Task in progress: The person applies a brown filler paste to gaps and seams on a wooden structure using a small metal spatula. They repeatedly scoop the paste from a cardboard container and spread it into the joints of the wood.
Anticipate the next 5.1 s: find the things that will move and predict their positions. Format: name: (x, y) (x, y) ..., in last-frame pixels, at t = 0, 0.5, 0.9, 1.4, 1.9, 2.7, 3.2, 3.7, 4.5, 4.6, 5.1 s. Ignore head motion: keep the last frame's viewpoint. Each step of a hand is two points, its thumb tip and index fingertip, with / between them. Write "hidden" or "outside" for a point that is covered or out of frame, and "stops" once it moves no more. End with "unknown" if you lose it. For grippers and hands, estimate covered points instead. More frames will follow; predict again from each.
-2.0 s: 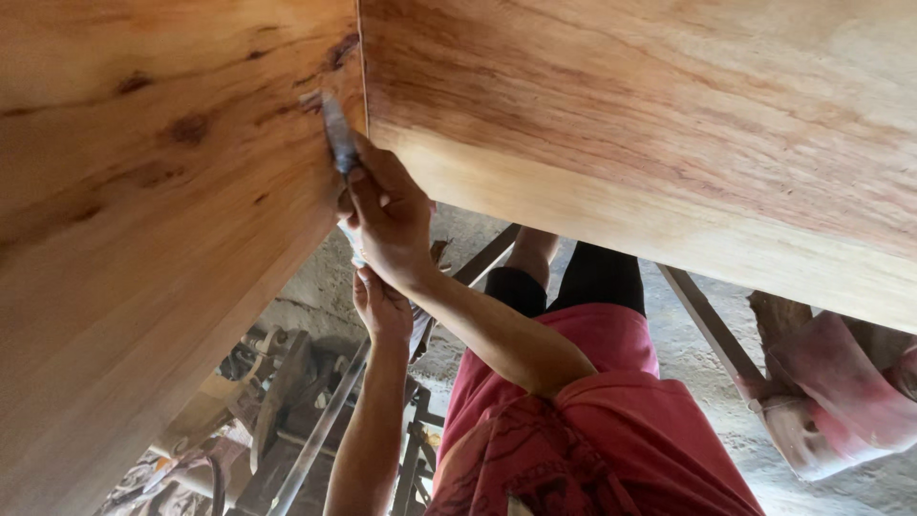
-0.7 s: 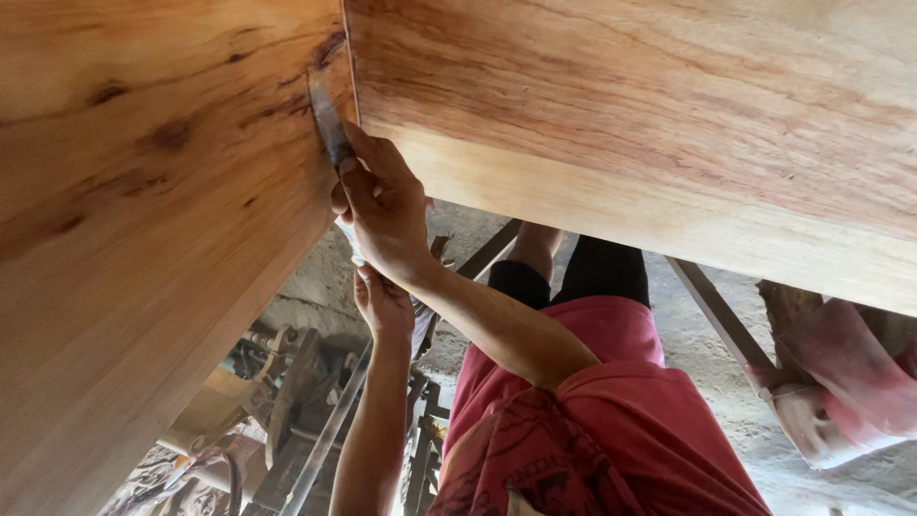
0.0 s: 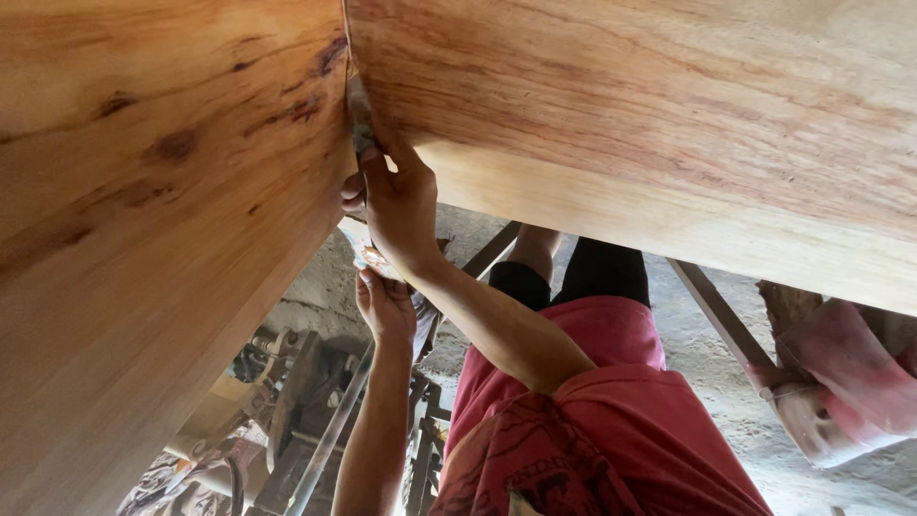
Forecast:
small metal spatula with dark handle: (361, 120) (361, 111) (336, 137) (326, 140) (324, 145) (334, 133) (299, 160) (319, 130) (335, 146) (329, 149) (333, 155)
left hand: (361, 273)/(373, 258) (360, 272)/(371, 256) (367, 268)/(373, 249) (368, 266)/(373, 250) (363, 271)/(374, 241) (366, 269)/(370, 250) (373, 270)/(375, 247) (372, 267)/(371, 248) (376, 268)/(370, 247) (380, 267)/(375, 244) (365, 273)/(371, 247)
right hand: (366, 148)/(368, 116) (365, 138)/(366, 102) (349, 173)/(347, 131) (344, 189)/(339, 154) (328, 211)/(331, 163) (348, 188)/(343, 145) (335, 211)/(328, 169) (331, 194)/(330, 147) (347, 197)/(345, 155) (342, 204)/(340, 160) (345, 195)/(340, 153)

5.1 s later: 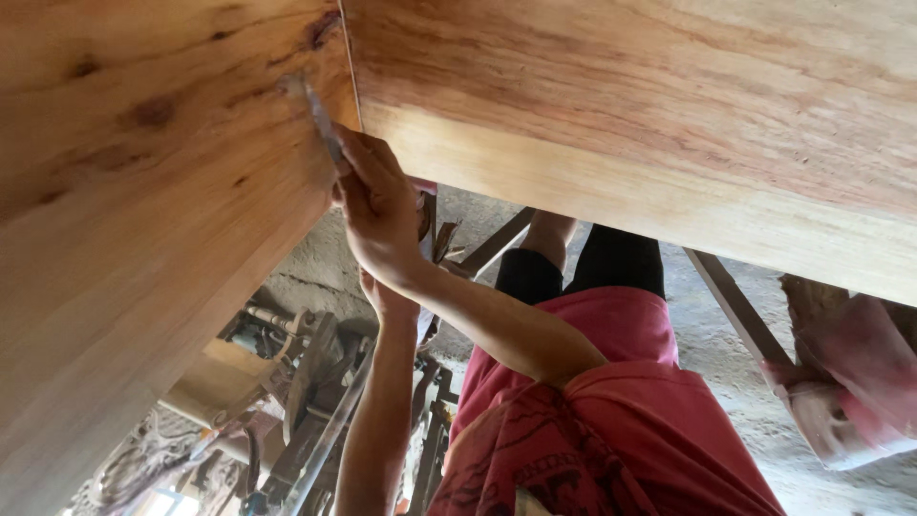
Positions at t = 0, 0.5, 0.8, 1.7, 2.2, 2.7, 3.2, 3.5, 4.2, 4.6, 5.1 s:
small metal spatula with dark handle: (324, 126) (320, 117) (306, 110) (326, 97) (242, 173) (420, 184) (624, 144) (533, 326) outside outside outside
cardboard scrap with brown filler paste: hidden hidden hidden (354, 214) (367, 217) (380, 219) (402, 324) (416, 339) (357, 411) (336, 418) (367, 385)
left hand: (367, 250)/(375, 225) (373, 246)/(382, 228) (366, 247)/(377, 230) (363, 247)/(376, 235) (372, 245)/(374, 226) (364, 250)/(374, 239) (408, 357)/(414, 341) (416, 372)/(424, 356) (376, 437)/(370, 422) (358, 447)/(357, 429) (376, 407)/(372, 388)
right hand: (337, 167)/(331, 124) (343, 157)/(333, 119) (339, 153)/(333, 111) (347, 126)/(342, 86) (277, 213)/(263, 179) (434, 209)/(429, 191) (584, 196)/(605, 196) (512, 336)/(521, 336) outside outside outside

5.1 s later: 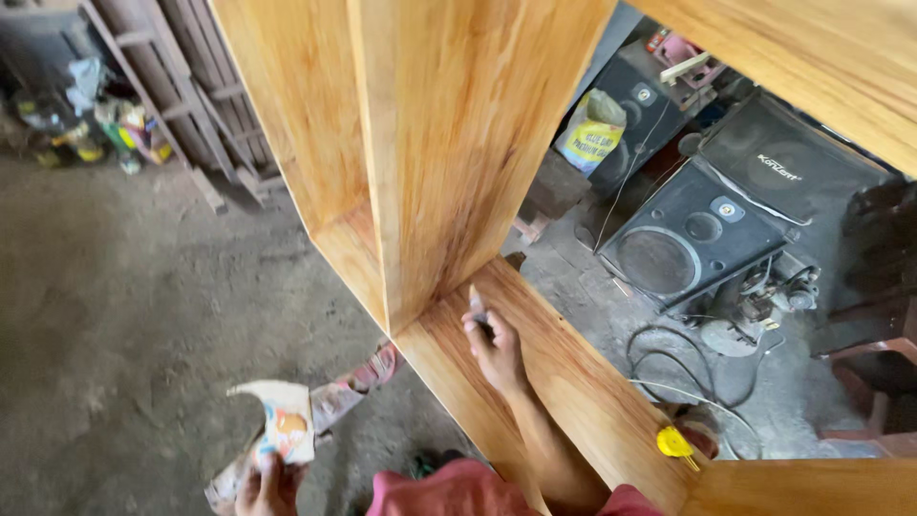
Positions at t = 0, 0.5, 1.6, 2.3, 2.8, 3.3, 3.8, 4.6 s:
small metal spatula with dark handle: (479, 311) (487, 334) (469, 305) (387, 396) (312, 479) (356, 405) (177, 435) (324, 430)
cardboard scrap with brown filler paste: (287, 421) (260, 391) (274, 437) (199, 485) (218, 474) (180, 438) (42, 406) (171, 336)
left hand: (267, 446)/(273, 434) (281, 395)/(287, 389) (268, 439)/(272, 433) (160, 494)/(173, 485) (190, 505)/(206, 495) (135, 472)/(161, 465) outside/(14, 421) (124, 336)/(145, 344)
right hand: (469, 325)/(467, 323) (476, 343)/(480, 353) (459, 315)/(455, 316) (383, 423)/(368, 415) (315, 482)/(302, 471) (335, 416)/(344, 417) (159, 436)/(176, 436) (307, 448)/(319, 437)

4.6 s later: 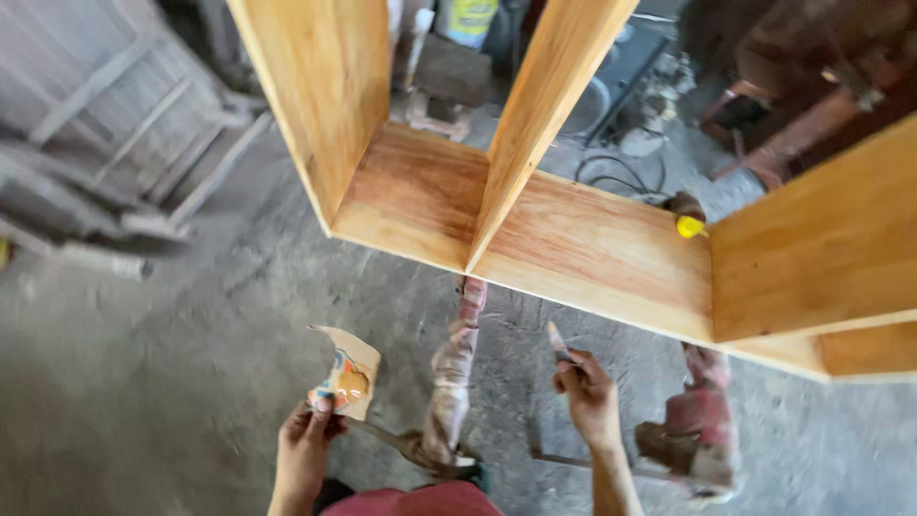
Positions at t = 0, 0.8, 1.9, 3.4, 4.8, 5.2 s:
small metal spatula with dark handle: (560, 348) (496, 265) (656, 53) outside (687, 9) (680, 27)
cardboard scrap with brown filler paste: (351, 376) (280, 303) (337, 267) (340, 279) (357, 282) (365, 282)
left hand: (319, 400)/(334, 397) (236, 305)/(255, 307) (305, 264)/(313, 267) (311, 274)/(316, 279) (325, 280)/(329, 286) (330, 282)/(336, 286)
right hand: (560, 366)/(558, 355) (502, 286)/(503, 273) (662, 69)/(658, 49) (714, 2)/outside (715, 27)/(718, 4) (699, 42)/(701, 31)

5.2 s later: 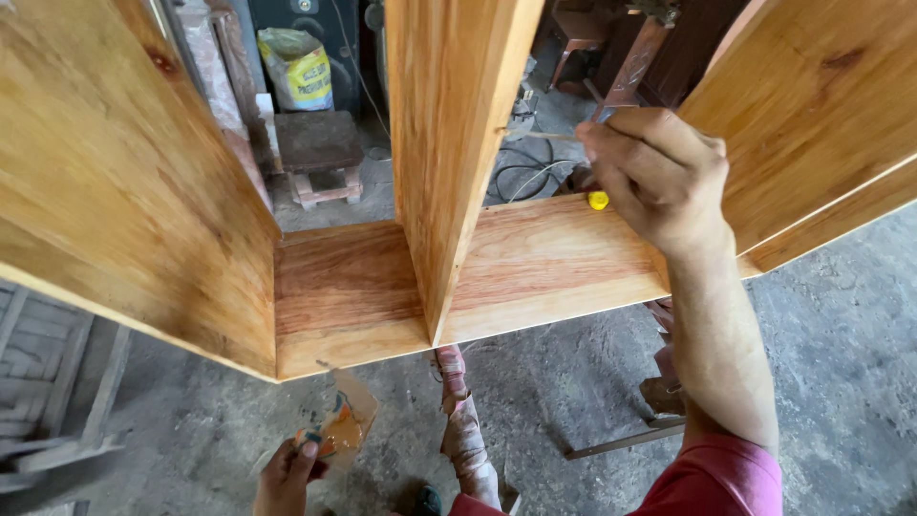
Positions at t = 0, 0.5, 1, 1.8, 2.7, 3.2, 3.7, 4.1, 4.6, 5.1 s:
small metal spatula with dark handle: (562, 136) (559, 254) (441, 376) (400, 344) (384, 329) (376, 322) (420, 428) (406, 436) (393, 448) (419, 483)
cardboard scrap with brown filler paste: (345, 419) (367, 408) (329, 400) (324, 396) (313, 409) (327, 398) (331, 401) (319, 399) (325, 401) (345, 422)
left hand: (310, 442)/(317, 439) (331, 424)/(342, 427) (291, 399)/(304, 404) (287, 394)/(299, 403) (284, 390)/(299, 396) (298, 382)/(311, 388) (297, 391)/(309, 399) (286, 394)/(297, 401) (293, 392)/(302, 398) (323, 405)/(330, 415)
right hand: (585, 142)/(584, 138) (573, 258)/(571, 244) (450, 392)/(453, 370) (406, 361)/(409, 348) (469, 225)/(475, 200) (371, 345)/(384, 328) (414, 448)/(428, 433) (399, 455)/(409, 443) (387, 464)/(401, 455) (412, 506)/(423, 501)

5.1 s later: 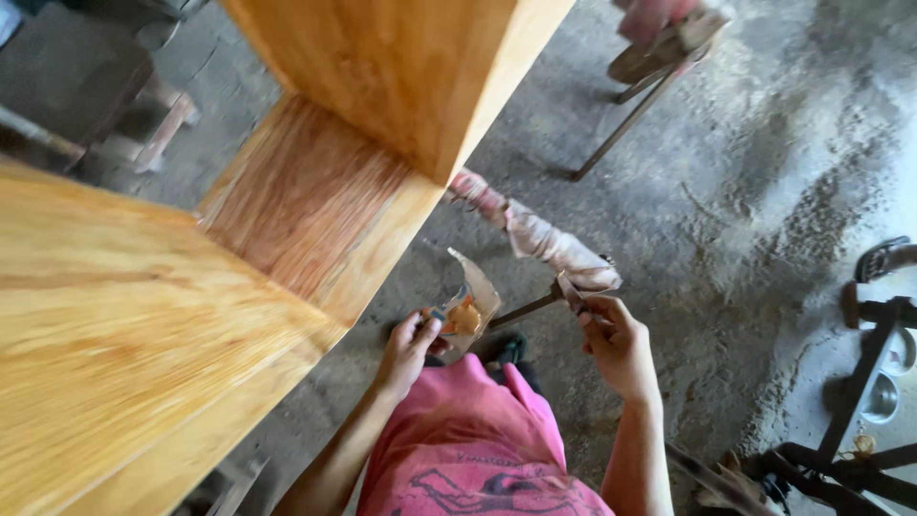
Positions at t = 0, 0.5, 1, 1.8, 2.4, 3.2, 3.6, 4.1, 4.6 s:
small metal spatula with dark handle: (573, 297) (750, 356) (827, 390) outside (870, 1) outside outside outside outside
cardboard scrap with brown filler paste: (467, 310) (602, 295) (687, 256) (761, 140) (743, 79) (630, 121) (564, 138) (579, 155) (596, 132)
left hand: (438, 316)/(447, 316) (571, 293)/(575, 300) (661, 253)/(660, 258) (730, 153)/(726, 158) (728, 106)/(721, 111) (646, 140)/(642, 139) (585, 154)/(579, 156) (604, 160)/(590, 166) (625, 136)/(614, 141)
right hand: (586, 315)/(586, 305) (756, 375)/(754, 363) (833, 409)/(832, 399) outside (887, 7)/(873, 2) outside outside outside outside

